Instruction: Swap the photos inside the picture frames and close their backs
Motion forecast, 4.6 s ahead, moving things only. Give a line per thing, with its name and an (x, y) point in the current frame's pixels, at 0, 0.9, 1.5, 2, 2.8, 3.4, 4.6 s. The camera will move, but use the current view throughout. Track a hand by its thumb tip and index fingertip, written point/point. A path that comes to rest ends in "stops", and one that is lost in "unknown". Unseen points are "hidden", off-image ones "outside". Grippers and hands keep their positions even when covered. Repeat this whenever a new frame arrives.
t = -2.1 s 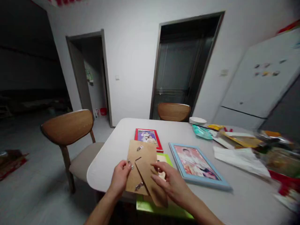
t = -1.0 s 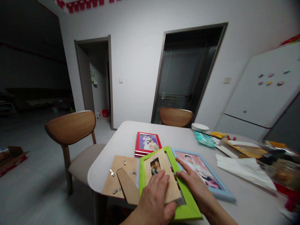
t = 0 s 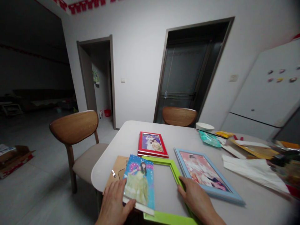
photo of woman in green dress with beige back sheet: (139, 182) (140, 180) (141, 180) (144, 171) (171, 179) (166, 184) (168, 184)
left hand: (131, 199)/(127, 180) (134, 202)/(141, 185) (136, 204)/(143, 183) (135, 190)/(144, 172) (149, 178)/(143, 167) outside/(157, 195) (118, 188)/(120, 174)
right hand: (180, 184)/(179, 178) (181, 187)/(179, 180) (167, 180)/(165, 170) (150, 167)/(146, 164) (180, 173)/(174, 164) (172, 176)/(168, 169) (136, 185)/(130, 172)

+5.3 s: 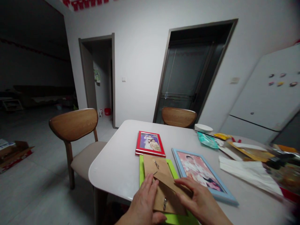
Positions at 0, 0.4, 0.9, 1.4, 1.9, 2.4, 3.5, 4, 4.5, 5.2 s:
lime green picture frame: (162, 186) (161, 184) (157, 182) (158, 182) (158, 183) stops
left hand: (162, 220)/(159, 181) outside/(162, 199) (152, 224)/(151, 207) (149, 221)/(149, 202) (148, 220)/(149, 200) (149, 220)/(152, 198) (149, 223)/(151, 204) (148, 222)/(151, 204) (148, 222)/(152, 196) (148, 221)/(151, 196)
right hand: (179, 193)/(173, 184) (173, 199)/(168, 191) (161, 211)/(155, 204) (170, 189)/(165, 181) (166, 176)/(164, 178) (170, 181)/(166, 182) (155, 165)/(156, 169) (158, 166)/(156, 165) (156, 161)/(156, 163) (155, 161)/(156, 162)

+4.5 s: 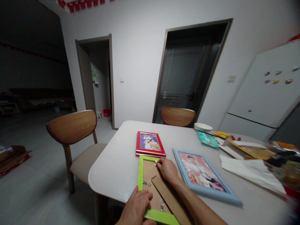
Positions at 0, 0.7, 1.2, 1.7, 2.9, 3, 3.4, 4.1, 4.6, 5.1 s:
lime green picture frame: (160, 187) (161, 188) (169, 175) (195, 161) (203, 171) stops
brown backing board of the green frame: (158, 186) (159, 187) (168, 174) hidden hidden hidden hidden hidden hidden hidden
photo of woman in green dress with beige back sheet: hidden hidden hidden (194, 160) (202, 170) stops
red picture frame: (150, 142) (150, 142) (150, 142) (150, 142) (154, 156) (156, 157) (155, 175) (156, 182) (158, 186) (157, 185)
brown backing board of the red frame: hidden hidden hidden hidden hidden hidden (157, 172) (155, 180) (156, 184) (156, 183)
purple wedding photo with beige back sheet: (150, 142) (150, 142) (150, 142) (150, 142) (154, 155) (156, 156) hidden hidden hidden hidden
left hand: outside/(154, 201) outside/(154, 200) (166, 211)/(166, 201) (189, 173)/(180, 156) (157, 175)/(157, 163) (161, 180)/(159, 162) (150, 175)/(149, 161) (140, 187)/(137, 170) (138, 189)/(138, 171) (139, 191)/(138, 171)
right hand: (158, 163)/(157, 165) (157, 162)/(157, 164) (181, 169)/(177, 167) (207, 161)/(208, 156) (169, 160)/(168, 154) (173, 160)/(175, 153) (164, 202)/(157, 184) (156, 191)/(150, 182) (167, 176)/(165, 180) (142, 172)/(143, 175)

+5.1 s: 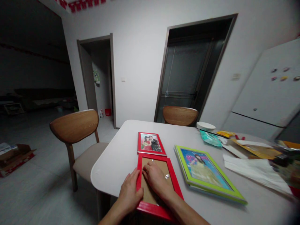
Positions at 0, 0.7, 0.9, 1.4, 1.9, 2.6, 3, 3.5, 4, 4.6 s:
red picture frame: (158, 183) (158, 183) (158, 185) (159, 184) (159, 185) (161, 186) (161, 186) (161, 187) (169, 187) (175, 185)
brown backing board of the red frame: (157, 181) (156, 181) (156, 183) (157, 183) (158, 183) (143, 171) (140, 173) (140, 173) (137, 175) (136, 176)
purple wedding photo with beige back sheet: hidden hidden hidden hidden hidden (165, 179) (165, 179) (163, 185) (167, 185) (171, 181)
left hand: (140, 189)/(140, 170) (140, 188)/(141, 171) (140, 188)/(140, 171) (140, 188)/(141, 172) (143, 188)/(141, 173) (132, 179)/(132, 163) (133, 181)/(132, 169) (133, 180)/(132, 169) (122, 179)/(124, 169) (133, 179)/(134, 167)
right hand: (144, 170)/(144, 174) (151, 163)/(151, 161) (155, 177)/(150, 166) (157, 194)/(153, 188) (161, 185)/(155, 175) (142, 171)/(139, 163) (140, 170)/(138, 164) (176, 184)/(173, 175) (183, 181)/(180, 166) (185, 172)/(187, 159)

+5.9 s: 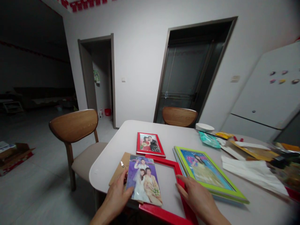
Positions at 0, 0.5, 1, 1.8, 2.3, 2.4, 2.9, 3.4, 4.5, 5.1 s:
red picture frame: (166, 188) (170, 193) (170, 193) (170, 193) (170, 193) (170, 193) (168, 189) stops
brown backing board of the red frame: (123, 171) (123, 171) (123, 171) (123, 171) (123, 171) (123, 171) (123, 171) (123, 171) (123, 171) (127, 176)
purple wedding photo with beige back sheet: (143, 180) (145, 181) (152, 184) (157, 178) (172, 167) (168, 169) (174, 187) (167, 183) (165, 184) (165, 185)
left hand: (130, 188)/(130, 170) (133, 178)/(128, 166) (141, 181)/(139, 176) (150, 175)/(148, 167) (173, 193)/(177, 176) (172, 198)/(174, 177) (157, 214)/(152, 182) (159, 216)/(155, 189) (156, 224)/(157, 207) (144, 224)/(143, 187)

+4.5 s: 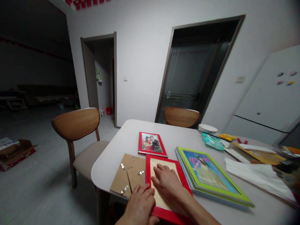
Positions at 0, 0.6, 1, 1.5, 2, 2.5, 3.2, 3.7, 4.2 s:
red picture frame: (169, 187) (170, 187) (170, 187) (170, 187) (168, 185) (163, 183) stops
brown backing board of the red frame: (129, 175) (130, 176) (133, 179) (135, 171) (169, 184) (166, 183) stops
left hand: outside/(159, 207) (146, 223)/(145, 187) (121, 201)/(125, 181) (128, 194)/(128, 177) (162, 206)/(162, 194) (163, 223)/(159, 198) (162, 221)/(157, 201) (161, 219)/(157, 195) (162, 222)/(157, 202)
right hand: (154, 175)/(153, 172) (153, 174)/(152, 170) (145, 176)/(144, 170) (146, 191)/(139, 175) (183, 205)/(174, 190) (167, 205)/(160, 198) (169, 204)/(162, 198) (170, 179)/(168, 178) (165, 179)/(162, 177)

